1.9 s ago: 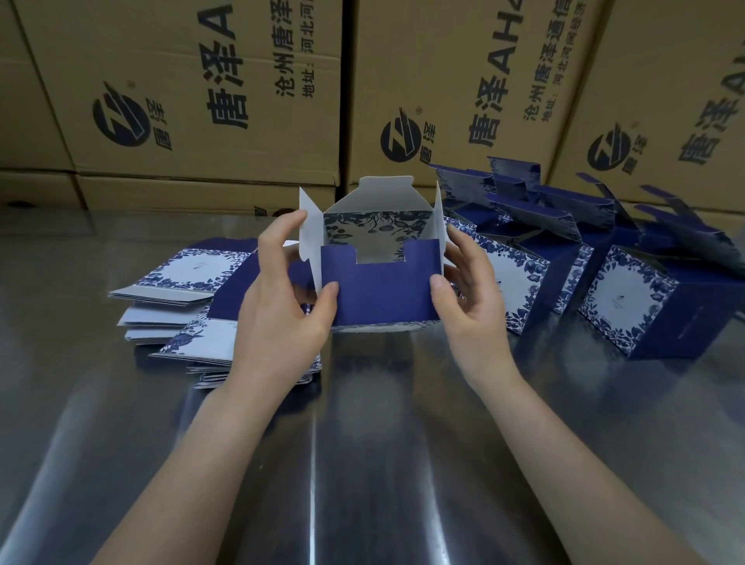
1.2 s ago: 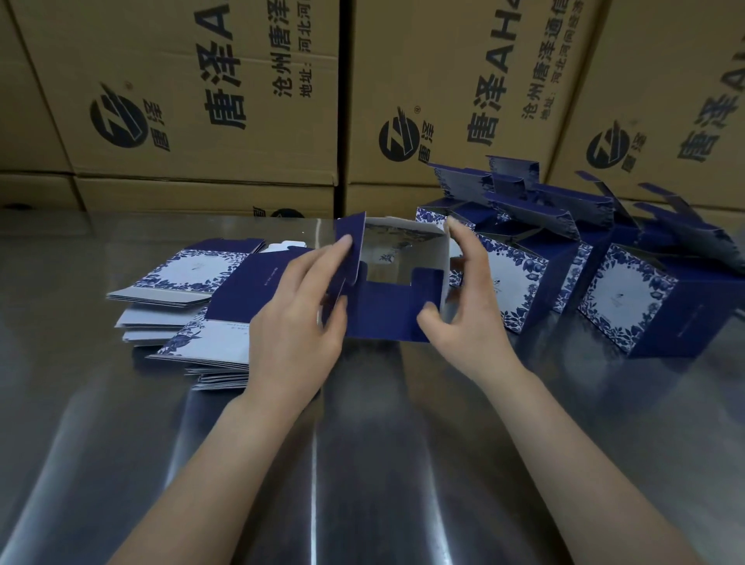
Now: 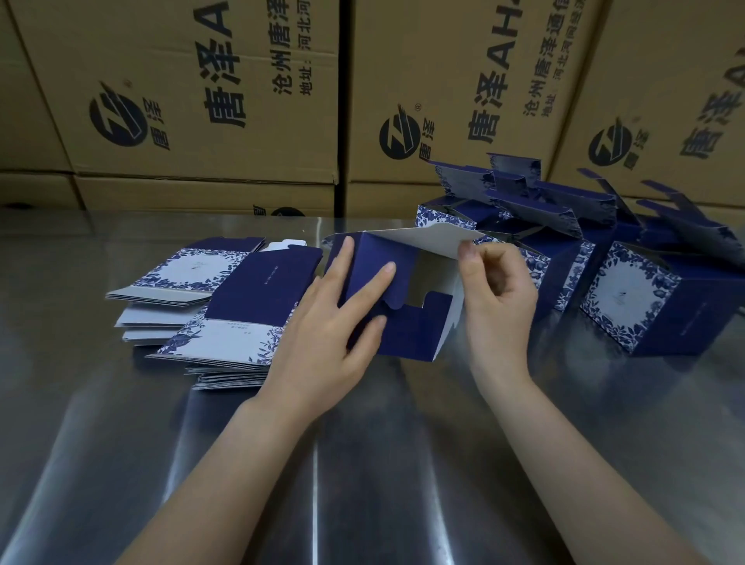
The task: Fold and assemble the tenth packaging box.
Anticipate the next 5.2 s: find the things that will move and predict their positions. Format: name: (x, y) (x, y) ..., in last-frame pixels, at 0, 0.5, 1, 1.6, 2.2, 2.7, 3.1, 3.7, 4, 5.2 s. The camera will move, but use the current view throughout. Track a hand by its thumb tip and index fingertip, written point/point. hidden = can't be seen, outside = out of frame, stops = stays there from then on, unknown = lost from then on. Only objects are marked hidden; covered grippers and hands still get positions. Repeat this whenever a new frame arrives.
left hand: (379, 316)/(388, 261) (353, 299)/(366, 251) (357, 301)/(365, 254) (353, 295)/(358, 253) (349, 294)/(352, 258) (352, 291)/(325, 241) (345, 290)/(337, 237) (365, 300)/(339, 242) (369, 300)/(334, 231) (370, 310)/(327, 238)
right hand: (465, 247)/(462, 263) (470, 266)/(436, 242) (430, 276)/(437, 234) (419, 272)/(444, 231) (416, 277)/(433, 238) (429, 273)/(419, 240) (414, 283)/(410, 248) (398, 298)/(430, 230) (391, 304)/(426, 240) (387, 311)/(420, 260)

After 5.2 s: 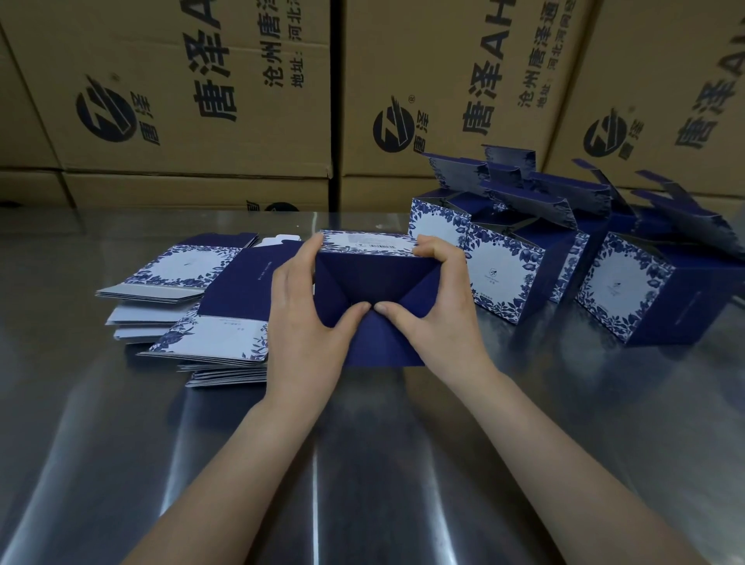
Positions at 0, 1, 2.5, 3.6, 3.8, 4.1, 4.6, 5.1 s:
navy and white floral packaging box: (375, 297) (371, 281) (361, 292) (360, 281) (376, 280) (387, 281) (394, 283) (380, 284)
left hand: (363, 304)/(319, 232) (349, 291)/(338, 244) (292, 253)/(309, 240) (319, 295)/(317, 272) (333, 302)/(326, 266) (337, 324)/(329, 267) (346, 332)/(339, 265) (331, 326)/(318, 265)
right hand: (381, 305)/(413, 253) (414, 266)/(414, 277) (424, 266)/(422, 257) (404, 300)/(363, 285) (371, 307)/(341, 274) (355, 311)/(356, 315) (342, 316)/(346, 312) (349, 297)/(356, 305)

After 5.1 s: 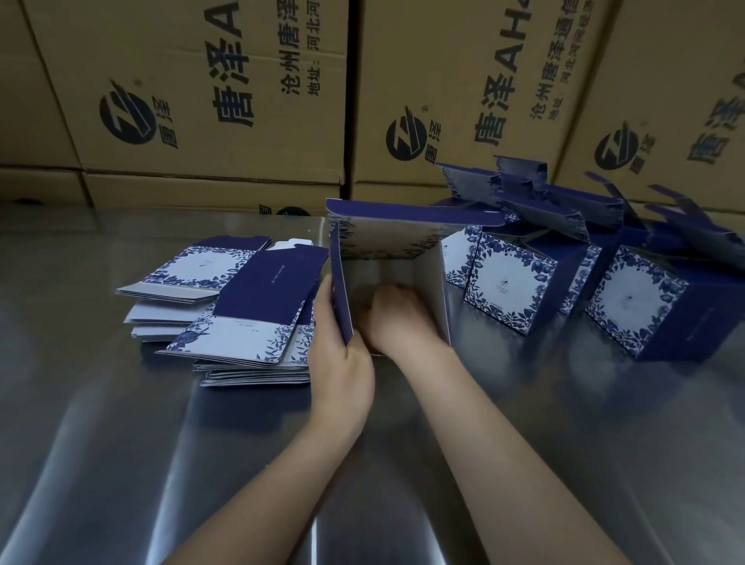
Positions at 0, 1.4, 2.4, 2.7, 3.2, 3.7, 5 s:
navy and white floral packaging box: (393, 291) (383, 284) (387, 324) (388, 324) (387, 326) (391, 332) (391, 335)
left hand: (345, 331)/(333, 270) (334, 310)/(315, 262) (349, 278)/(347, 246) (334, 275)/(357, 253) (337, 299)/(363, 275) (346, 274)/(363, 277) (347, 276)/(330, 270)
right hand: (361, 302)/(368, 311) (349, 294)/(320, 286) (438, 276)/(423, 253) (431, 282)/(416, 259) (433, 294)/(413, 264) (432, 289)/(438, 251) (425, 279)/(418, 265)

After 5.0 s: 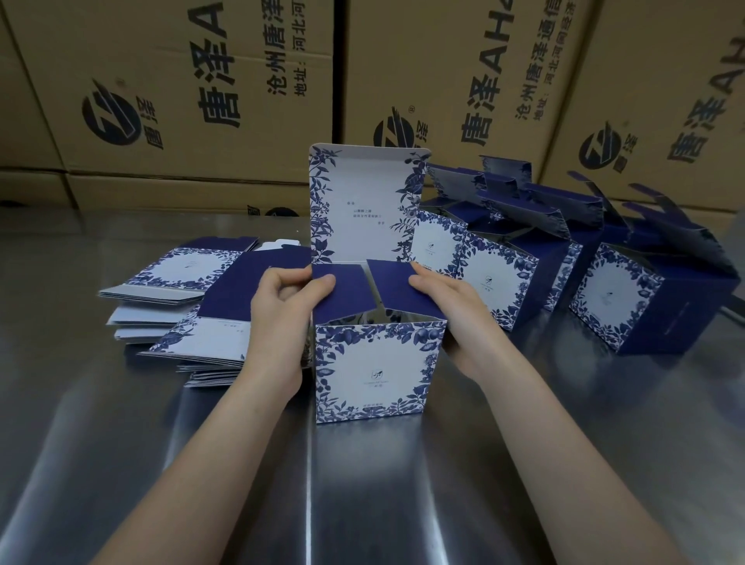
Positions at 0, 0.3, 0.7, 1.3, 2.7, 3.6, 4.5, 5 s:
navy and white floral packaging box: (375, 333) (373, 332) (375, 328) (373, 329) (372, 328) (372, 332) (370, 328) (365, 319)
left hand: (330, 275)/(313, 269) (324, 281)/(316, 266) (337, 278)/(318, 263) (331, 291)/(322, 261) (334, 300)/(302, 228) (326, 302)/(332, 271) (369, 321)/(369, 284) (361, 310)/(363, 286)
right hand: (407, 277)/(402, 263) (411, 285)/(406, 262) (405, 279)/(404, 257) (400, 290)/(408, 254) (411, 287)/(424, 231) (423, 280)/(405, 267) (409, 289)/(400, 281) (382, 305)/(382, 283)

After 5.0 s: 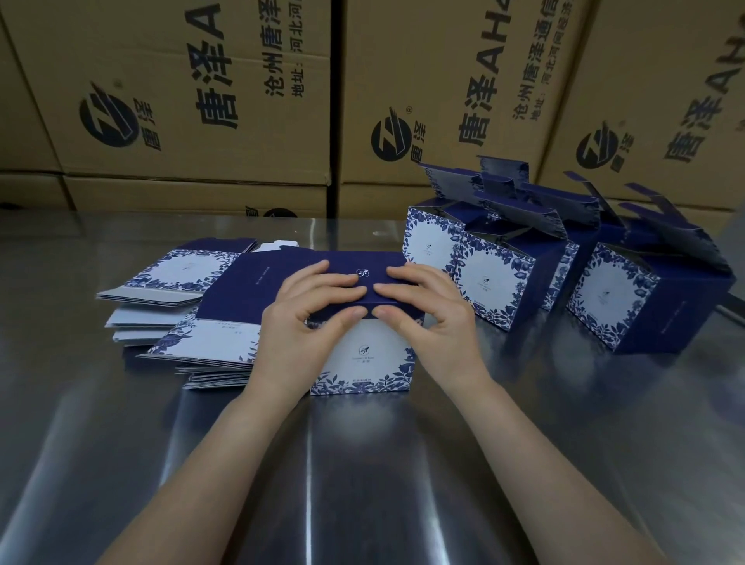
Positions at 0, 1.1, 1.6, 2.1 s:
left hand: (359, 311)/(361, 287) (333, 301)/(339, 292) (347, 307)/(348, 292) (362, 304)/(362, 292)
right hand: (379, 305)/(380, 284) (399, 301)/(388, 287) (390, 306)/(385, 287) (377, 305)/(380, 288)

